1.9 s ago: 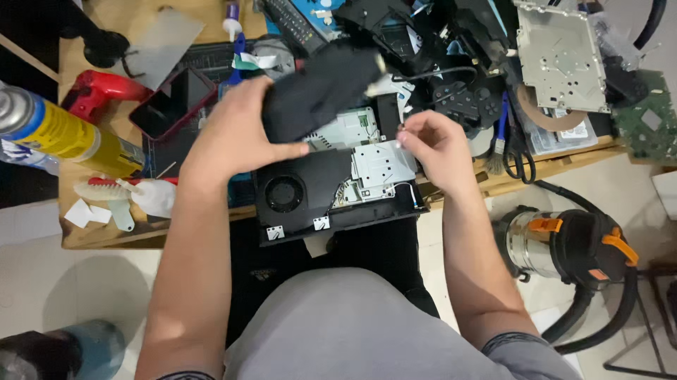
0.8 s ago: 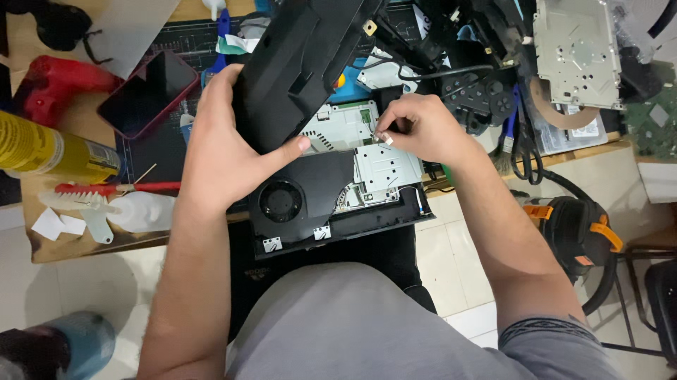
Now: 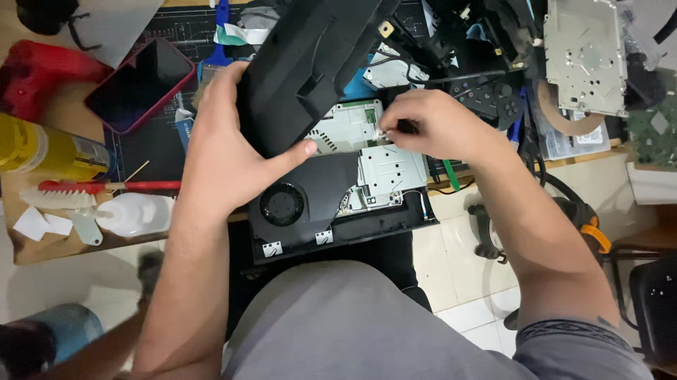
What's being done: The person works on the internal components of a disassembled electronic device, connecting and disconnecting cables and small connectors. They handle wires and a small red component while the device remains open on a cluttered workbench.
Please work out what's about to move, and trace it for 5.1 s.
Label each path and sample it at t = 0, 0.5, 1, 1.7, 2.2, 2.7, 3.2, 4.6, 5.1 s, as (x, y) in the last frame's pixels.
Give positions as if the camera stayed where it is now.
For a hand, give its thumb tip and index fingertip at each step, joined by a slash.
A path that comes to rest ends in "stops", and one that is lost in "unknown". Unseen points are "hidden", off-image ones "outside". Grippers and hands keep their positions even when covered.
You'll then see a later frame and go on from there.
black power supply unit: (310, 63) (315, 63) (308, 70) (305, 73) (311, 71) (312, 74) (312, 72) (340, 114) (338, 115)
short white wire with connector: (384, 133) (393, 110) (394, 115) (397, 116) (384, 112) (377, 119) (377, 115) (409, 145) (404, 142)
left hand: (310, 145)/(250, 67) (315, 137)/(253, 54) (316, 134)/(257, 54) (316, 136)/(255, 49) (318, 135)/(256, 52) (320, 137)/(261, 51) (318, 135)/(261, 47) (330, 177)/(322, 90) (332, 169)/(319, 92)
right hand: (390, 132)/(386, 138) (379, 140)/(384, 134) (381, 141)/(387, 139) (380, 140)/(388, 142) (381, 143)/(382, 138) (387, 138)/(384, 139) (381, 138)/(379, 136) (406, 151)/(409, 150) (405, 151)/(408, 148)

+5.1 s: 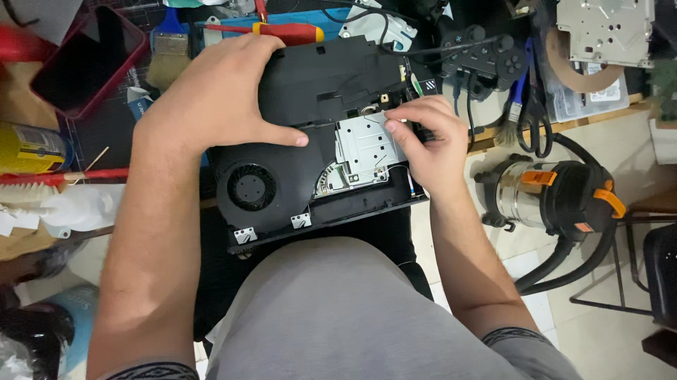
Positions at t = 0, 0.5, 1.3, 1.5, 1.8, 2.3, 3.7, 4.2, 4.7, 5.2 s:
black power supply unit: (305, 82) (301, 88) (299, 91) (300, 89) (299, 89) (298, 89) (295, 101) (292, 100) stops
short white wire with connector: (383, 110) (381, 111) (381, 101) (385, 98) (382, 96) (383, 99) (385, 97) (384, 96) (381, 97) (386, 95)
left hand: (302, 145)/(282, 57) (291, 141)/(275, 60) (295, 140)/(278, 57) (300, 146)/(277, 53) (310, 129)/(281, 62) (305, 133)/(273, 64) (361, 155)/(366, 107) (367, 161)/(367, 101) (368, 159)/(363, 101) (372, 164)/(372, 99)
right hand: (385, 121)/(388, 117) (386, 120)/(390, 117) (386, 97)/(388, 93) (393, 95)/(396, 89) (392, 94)/(394, 95) (394, 96)/(396, 97) (399, 98)/(397, 99) (385, 96)/(396, 95) (391, 95)/(385, 98) (403, 95)/(397, 100)

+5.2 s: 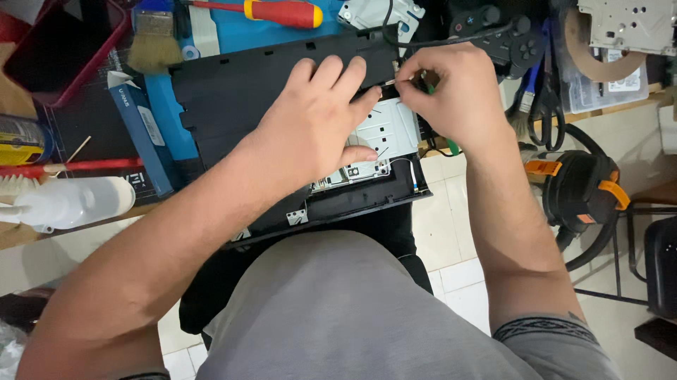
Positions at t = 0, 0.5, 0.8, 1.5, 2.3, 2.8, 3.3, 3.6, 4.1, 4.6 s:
left hand: (373, 157)/(374, 87) (378, 165)/(376, 88) (378, 171)/(375, 87) (376, 168)/(379, 91) stops
right hand: (408, 83)/(401, 88) (408, 85)/(398, 87) (405, 86)/(400, 87) (400, 76)/(413, 58) (402, 60)/(396, 57) (408, 71)/(400, 59) (401, 69)/(401, 67) (396, 58)/(396, 65) (399, 64)/(394, 61) (392, 86)/(400, 78)

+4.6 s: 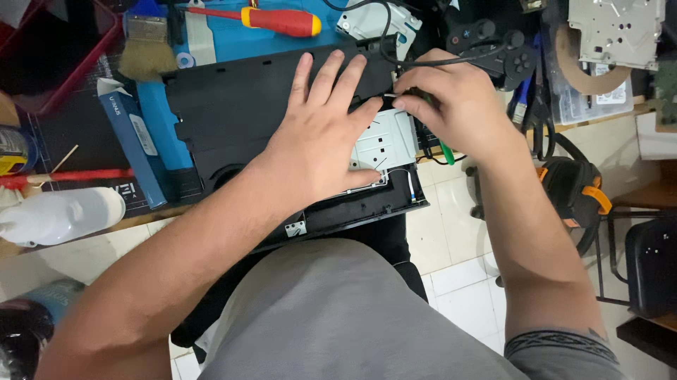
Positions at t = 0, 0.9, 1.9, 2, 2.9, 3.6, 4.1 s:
short white wire with connector: (390, 95) (393, 92) (385, 95) (385, 96) (375, 103) (387, 87) (384, 91)
left hand: (376, 177)/(375, 105) (373, 178)/(375, 104) (354, 128)/(358, 80) (344, 120)/(359, 78) (343, 108)/(354, 56) (346, 114)/(366, 105) (347, 129)/(363, 108)
right hand: (393, 99)/(400, 91) (418, 83)/(400, 88) (400, 85)/(397, 80) (396, 97)/(399, 81) (379, 103)/(386, 98) (389, 80)/(403, 82) (386, 94)/(401, 86)

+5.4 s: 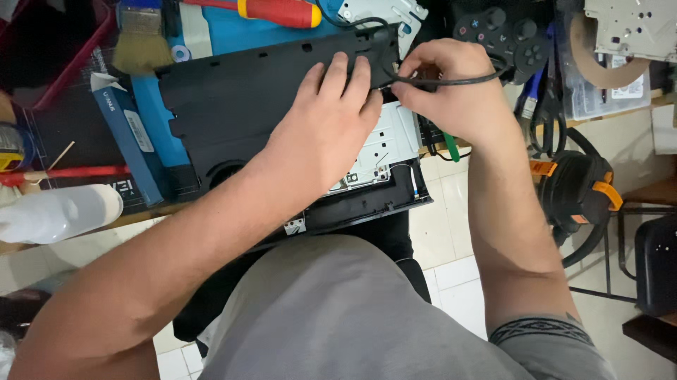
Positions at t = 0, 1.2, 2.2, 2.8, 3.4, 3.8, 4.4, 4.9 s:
left hand: (356, 122)/(370, 92) (346, 127)/(363, 98) (349, 134)/(369, 98) (350, 131)/(368, 99) (350, 129)/(369, 99) (349, 129)/(370, 100) (345, 133)/(370, 98) (343, 130)/(361, 98)
right hand: (398, 87)/(404, 80) (388, 88)/(409, 86) (411, 65)/(403, 69) (405, 61)/(400, 64) (398, 64)/(400, 66) (400, 65)/(399, 65) (407, 61)/(401, 64) (404, 80)/(401, 62)

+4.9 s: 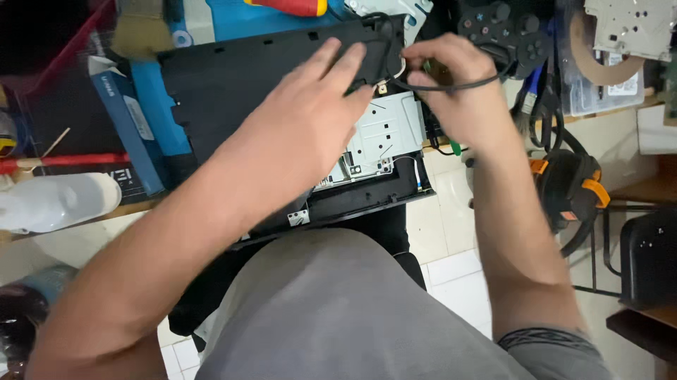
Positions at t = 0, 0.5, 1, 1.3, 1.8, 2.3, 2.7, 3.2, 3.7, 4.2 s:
black power supply unit: (285, 76) (285, 76) (285, 76) (285, 76) (285, 76) (288, 74) (288, 76) (287, 82) (284, 78) (246, 67)
open black game console: (305, 142) (305, 142) (305, 142) (305, 142) (305, 142) (307, 144) (300, 140) (302, 145) (299, 143) (262, 137)
left hand: (348, 121)/(365, 89) (297, 182)/(256, 113) (290, 190)/(254, 118) (201, 225)/(173, 164) (234, 266)/(217, 241) (250, 242)/(226, 244) (228, 238)/(215, 243) (277, 262)/(263, 257) (279, 235)/(242, 201) (261, 235)/(213, 194)
right hand: (407, 72)/(405, 54) (397, 145)/(402, 143) (256, 202)/(258, 107) (413, 185)/(388, 199) (394, 224)/(415, 239) (397, 221)/(433, 181) (398, 218)/(421, 187) (405, 230)/(428, 192) (416, 218)/(427, 174) (395, 193)/(401, 161)

